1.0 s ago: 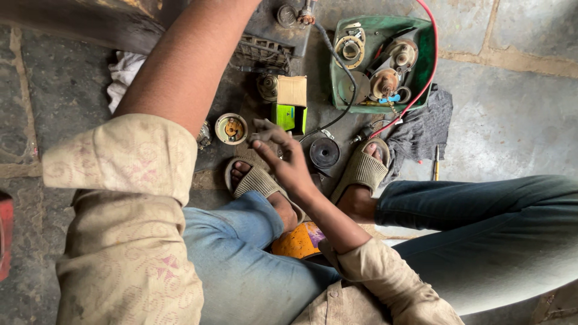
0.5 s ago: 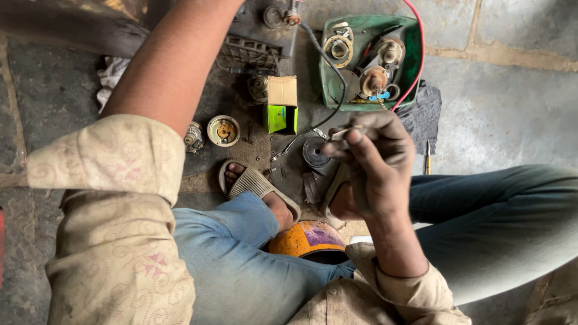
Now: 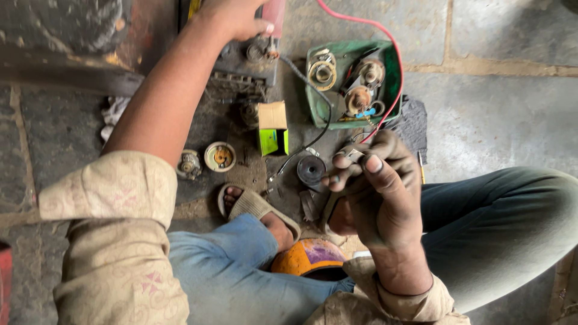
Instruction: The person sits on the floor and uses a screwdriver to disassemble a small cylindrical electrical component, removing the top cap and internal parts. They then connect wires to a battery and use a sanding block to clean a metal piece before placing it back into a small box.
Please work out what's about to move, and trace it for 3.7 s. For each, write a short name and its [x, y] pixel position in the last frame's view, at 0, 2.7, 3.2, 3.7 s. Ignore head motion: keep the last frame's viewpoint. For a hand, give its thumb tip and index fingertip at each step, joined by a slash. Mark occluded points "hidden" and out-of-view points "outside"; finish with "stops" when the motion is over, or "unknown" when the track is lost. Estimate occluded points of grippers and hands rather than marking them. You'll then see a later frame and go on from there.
small green cardboard box: [273, 135] [294, 120] stops
right hand: [375, 162]/[373, 160] [309, 124]/[311, 122] [282, 172]/[281, 164] [283, 195]/[288, 190]

